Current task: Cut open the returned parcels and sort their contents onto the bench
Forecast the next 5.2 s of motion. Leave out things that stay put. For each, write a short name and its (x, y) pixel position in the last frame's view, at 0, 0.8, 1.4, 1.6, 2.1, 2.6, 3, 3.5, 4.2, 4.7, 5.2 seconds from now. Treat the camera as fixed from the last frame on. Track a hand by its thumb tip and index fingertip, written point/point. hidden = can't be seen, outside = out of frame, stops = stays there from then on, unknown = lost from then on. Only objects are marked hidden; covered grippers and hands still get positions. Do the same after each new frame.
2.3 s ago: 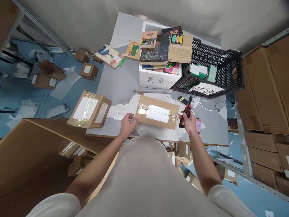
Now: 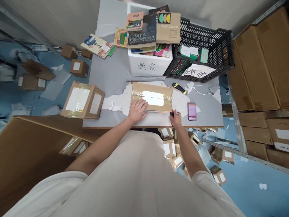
left hand: (148, 113)/(148, 103) (148, 114)/(148, 104) (149, 113)/(149, 104) (149, 114)/(149, 103) (152, 112)/(148, 98) (137, 103)/(137, 79) (137, 96)/(137, 82) (151, 106)/(148, 99) (139, 108)/(140, 83) (135, 108)/(137, 80) (136, 107)/(137, 80)
right hand: (174, 114)/(177, 109) (164, 84)/(164, 84) (145, 93)/(140, 85) (140, 85)/(140, 85) (157, 76)/(155, 71) (161, 109)/(159, 95) (164, 114)/(160, 112) (156, 105)/(155, 102) (172, 104)/(174, 95) (180, 107)/(177, 96) unknown

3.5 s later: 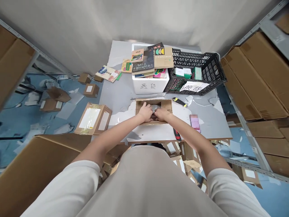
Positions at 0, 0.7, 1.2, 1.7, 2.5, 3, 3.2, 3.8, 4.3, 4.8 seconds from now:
long cardboard parcel with white labels: (154, 112) (155, 113) (155, 116) (154, 115) (155, 115) (155, 115) (155, 114) (154, 107) (153, 104) (152, 101)
green and white product box: (154, 108) (154, 108) (154, 108) (154, 108) (152, 108) (154, 109) (154, 108) (166, 85) (183, 142) (161, 125)
left hand: (153, 121)/(150, 114) (142, 122)/(142, 100) (139, 123)/(140, 98) (140, 122)/(140, 98) (140, 122)/(139, 98) (140, 122)/(140, 98) (140, 121)/(140, 98) (142, 114)/(139, 92) (146, 116)/(144, 98) (154, 134)/(151, 115)
right hand: (158, 119)/(157, 116) (173, 117)/(173, 109) (181, 120)/(177, 110) unknown

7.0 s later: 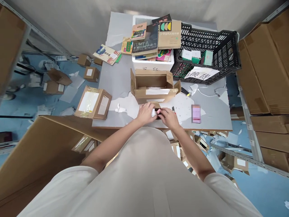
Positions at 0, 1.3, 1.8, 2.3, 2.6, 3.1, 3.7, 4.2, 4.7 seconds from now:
green and white product box: (156, 112) (155, 111) (153, 118) stops
pink bottle with silver lid: hidden (160, 100) (174, 85) (171, 83) (173, 83) (170, 83) (170, 81) (169, 85) (165, 89)
left hand: (156, 116)/(155, 109) (159, 123)/(150, 100) (168, 114)/(160, 97) (164, 110)/(154, 100) (151, 102)/(161, 99) (153, 105)/(154, 96) (159, 106)/(152, 94) (143, 100)/(162, 104) (145, 111)/(148, 105)
right hand: (159, 115)/(158, 113) (181, 91)/(188, 90) (211, 51)/(207, 47) (194, 61)/(194, 56) (198, 61)/(193, 53) (196, 62)/(189, 55) (191, 66)/(188, 54) (211, 60)/(185, 54) (191, 79)/(187, 68)

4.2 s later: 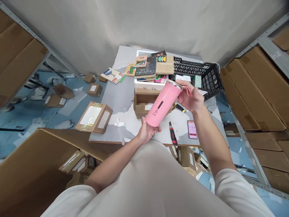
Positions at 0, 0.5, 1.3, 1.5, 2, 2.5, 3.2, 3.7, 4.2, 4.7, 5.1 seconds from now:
green and white product box: (151, 131) (151, 131) (149, 130) (148, 132) (153, 133) (154, 131) (154, 131) (153, 132) (151, 129) (151, 130) (177, 118)
pink bottle with silver lid: (164, 104) (161, 107) (155, 127) (153, 130) (154, 132) hidden hidden hidden hidden hidden hidden
left hand: (143, 115)/(159, 119) (144, 125)/(147, 120) (153, 136)/(150, 122) (151, 138)/(150, 124) (153, 140)/(150, 126) (155, 139)/(152, 131) (155, 139)/(148, 126) (154, 138)/(149, 124) (152, 136)/(149, 123) (149, 138)/(150, 122) (137, 129)/(138, 123)
right hand: (192, 88)/(175, 83) (180, 100)/(177, 92) (152, 131)/(157, 122) (151, 132)/(156, 127) (154, 137)/(161, 127) (159, 127)/(157, 127) (158, 135)/(154, 132) (155, 140)/(153, 134) (152, 134)/(153, 130) (151, 137)/(151, 132) (183, 124)/(191, 118)

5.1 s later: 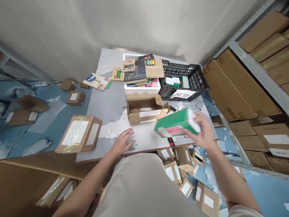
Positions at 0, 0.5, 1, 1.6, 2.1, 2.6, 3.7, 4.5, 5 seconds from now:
long cardboard parcel with white labels: (145, 110) (145, 110) (145, 110) (145, 110) (145, 110) (145, 121) (185, 137) (225, 197) (215, 200)
green and white product box: (176, 124) (198, 77) (185, 81) (186, 82) stops
left hand: (134, 140)/(134, 132) (141, 114)/(140, 111) (141, 114)/(140, 111) (140, 115)/(141, 108) (135, 119)/(120, 109) (134, 136)/(127, 126) (165, 152)/(162, 134) (205, 173)/(204, 165) (200, 185)/(197, 166)
right hand: (183, 130)/(191, 123) (204, 73)/(211, 71) (185, 84)/(191, 80) (184, 86)/(188, 85) (184, 103)/(186, 96) (160, 133)/(162, 127) (194, 167)/(210, 152) outside outside

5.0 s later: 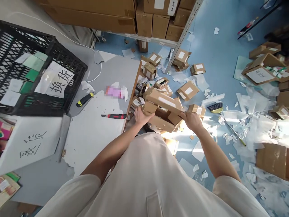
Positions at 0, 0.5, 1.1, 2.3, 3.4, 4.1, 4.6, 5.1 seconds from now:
long cardboard parcel with white labels: (163, 110) (166, 101) (179, 104) hidden hidden hidden hidden hidden
small cardboard parcel with yellowish tape: hidden hidden hidden outside (84, 148) (86, 145) (91, 144) (92, 144)
left hand: (153, 114)/(142, 106) (156, 110)/(154, 107) (139, 105)/(139, 104) outside (79, 166)/(78, 162) (92, 158)/(91, 157) (87, 161)/(94, 157) (101, 156)/(98, 156)
right hand: (182, 111)/(184, 118) (185, 113)/(184, 119) (177, 117)/(178, 114) outside/(34, 216) (95, 137)/(97, 131) (98, 134)/(93, 128) (95, 132)/(96, 130) unknown

